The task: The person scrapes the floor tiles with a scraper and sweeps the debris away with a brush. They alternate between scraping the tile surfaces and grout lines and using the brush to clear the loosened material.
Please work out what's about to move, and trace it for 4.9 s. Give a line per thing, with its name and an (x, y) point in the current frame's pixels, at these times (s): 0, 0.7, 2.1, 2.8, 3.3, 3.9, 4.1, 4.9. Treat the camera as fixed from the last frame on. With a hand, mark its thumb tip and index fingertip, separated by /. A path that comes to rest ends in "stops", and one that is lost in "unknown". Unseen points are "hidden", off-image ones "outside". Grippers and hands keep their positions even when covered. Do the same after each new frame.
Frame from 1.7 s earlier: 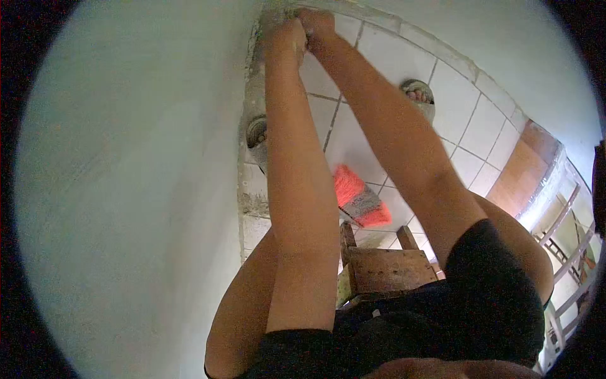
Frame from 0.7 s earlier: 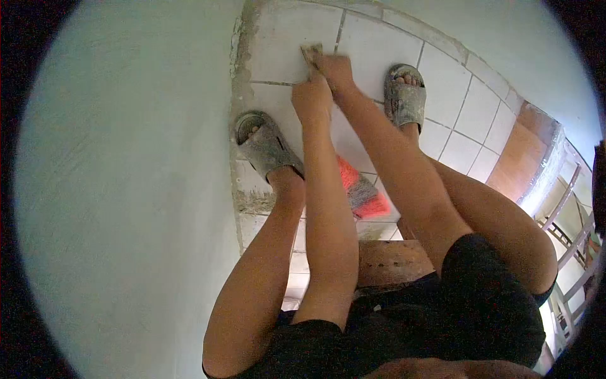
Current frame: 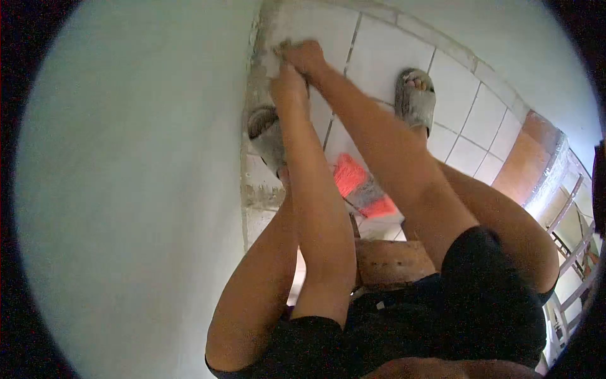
small metal scraper: (284, 52) (303, 70) (363, 123) (415, 38) (405, 30) (409, 36) (420, 38) (450, 51)
left hand: (296, 68)/(297, 75) (314, 91)/(303, 79) (364, 131)/(354, 137) (341, 69)/(325, 58) (288, 68)/(285, 63) (292, 61)/(289, 58) (302, 62)/(299, 59) (299, 59)/(296, 54)
right hand: (274, 52)/(289, 61) (295, 58)/(308, 72) (356, 121)/(356, 128) (409, 53)/(410, 49) (399, 47)/(402, 49) (404, 51)/(407, 50) (416, 57)/(419, 58) (441, 62)/(441, 65)

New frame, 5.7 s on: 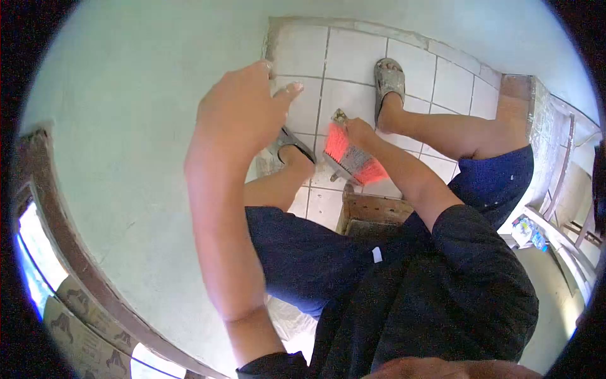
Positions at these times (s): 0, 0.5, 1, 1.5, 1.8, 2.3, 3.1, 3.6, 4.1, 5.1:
small metal scraper: (341, 118) (335, 122) (331, 129) (338, 136) (344, 153) (336, 139) (325, 138) (314, 127) (313, 132) (293, 141)
left hand: (288, 85)/(262, 77) (252, 123)/(237, 112) (248, 120)/(235, 106) (292, 183)/(273, 164) (299, 193)/(279, 176) (280, 213)/(264, 199) (239, 213)/(225, 202) (247, 206)/(232, 194) (247, 197)/(233, 185) (241, 200)/(225, 189)
right hand: (347, 128)/(349, 127) (346, 137)/(348, 134) (339, 142)/(340, 139) (345, 148)/(348, 148) (351, 166)/(351, 161) (341, 149)/(342, 147) (329, 146)/(331, 144) (321, 140)/(323, 136) (321, 141)/(322, 137) (302, 153)/(302, 149)

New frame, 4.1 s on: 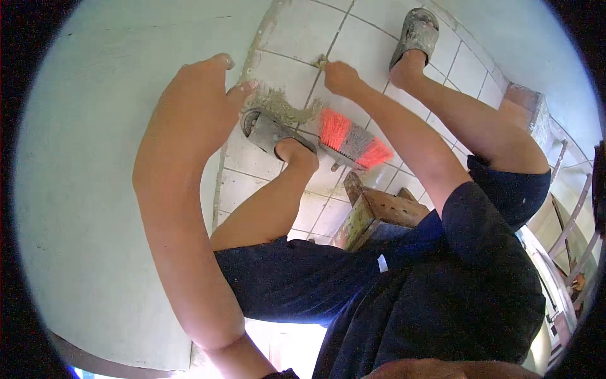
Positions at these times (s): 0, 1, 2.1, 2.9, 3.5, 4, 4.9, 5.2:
small metal scraper: (322, 63) (296, 65) (254, 71) (256, 76) (249, 69) (261, 65) (268, 39) (282, 45)
left hand: (246, 83)/(224, 66) (233, 89)/(208, 72) (214, 124)/(193, 107) (208, 122)/(188, 106) (219, 127)/(199, 111) (245, 142)/(229, 130) (260, 126)/(254, 118) (263, 132)/(252, 119)
right hand: (330, 75)/(330, 72) (304, 81)/(303, 77) (263, 88)/(265, 86) (263, 89)/(264, 86) (260, 83)/(263, 82) (270, 78)/(271, 77) (279, 50)/(282, 49) (291, 53)/(292, 51)

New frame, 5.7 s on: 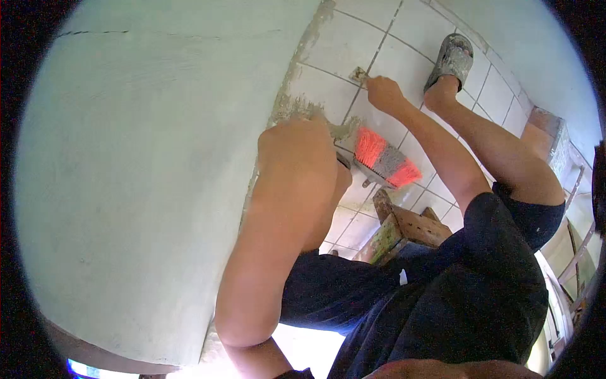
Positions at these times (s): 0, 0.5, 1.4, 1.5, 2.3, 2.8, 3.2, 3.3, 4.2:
small metal scraper: (361, 77) (361, 54) (331, 23) (341, 35) (341, 43) (344, 67) (361, 82) stops
left hand: (330, 150)/(313, 136) (322, 146)/(304, 131) (330, 146)/(313, 129) (329, 146)/(312, 128) (324, 149)/(308, 135) (322, 157)/(302, 150) (324, 151)/(301, 143) stops
right hand: (366, 85)/(366, 81) (368, 69)/(366, 61) (340, 33)/(340, 31) (345, 41)/(345, 39) (349, 53)/(350, 50) (351, 78)/(352, 76) (367, 90)/(369, 89) (363, 90)/(364, 89) (363, 88)/(362, 84)

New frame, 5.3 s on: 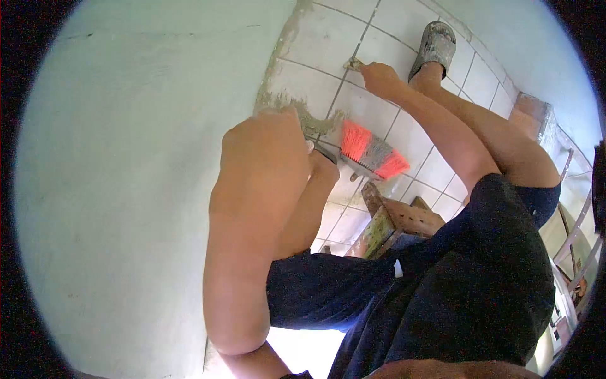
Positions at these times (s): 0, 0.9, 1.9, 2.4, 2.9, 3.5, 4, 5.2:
small metal scraper: (356, 65) (364, 92) (376, 76) (357, 92) (349, 108) (347, 107) (325, 124) (321, 113)
red and gray bristle brush: (373, 153) (373, 153) (372, 156) (373, 154) (394, 129) (399, 143) (424, 156) (339, 147)
left hand: (310, 149)/(287, 130) (339, 123)/(310, 116) (381, 86)/(356, 92) (364, 120)/(327, 115) (340, 139)/(317, 132) (349, 125)/(307, 135) (331, 139)/(289, 150) (327, 133)/(283, 130)
right hand: (363, 74)/(363, 71) (367, 102)/(363, 104) (373, 175)/(376, 142) (372, 179)/(364, 151) (409, 148)/(416, 131) (410, 160)/(415, 143) (411, 158)/(424, 155) (337, 167)/(349, 153)

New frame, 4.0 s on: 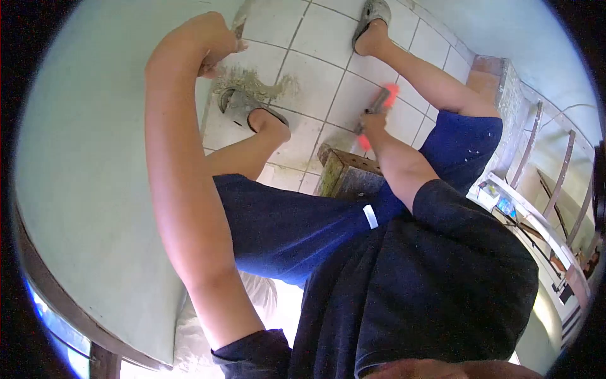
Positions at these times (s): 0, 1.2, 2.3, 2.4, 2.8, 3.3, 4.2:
small metal scraper: (239, 32) (237, 28) (238, 24) (239, 27) (245, 23) (233, 31) (298, 22)
red and gray bristle brush: (377, 114) (290, 107) (399, 113) (401, 120) (330, 94) (371, 64) (303, 108)
left hand: (245, 43)/(213, 55) (241, 38)/(211, 44) (242, 37)/(215, 42) (243, 39)/(215, 42) (249, 36)/(220, 35) (235, 44)/(209, 46) (293, 26)/(272, 31)
right hand: (362, 113)/(376, 111) (286, 122)/(297, 109) (395, 106)/(407, 115) (403, 110)/(407, 115) (312, 107)/(322, 100) (371, 86)/(378, 79) (307, 121)/(311, 111)

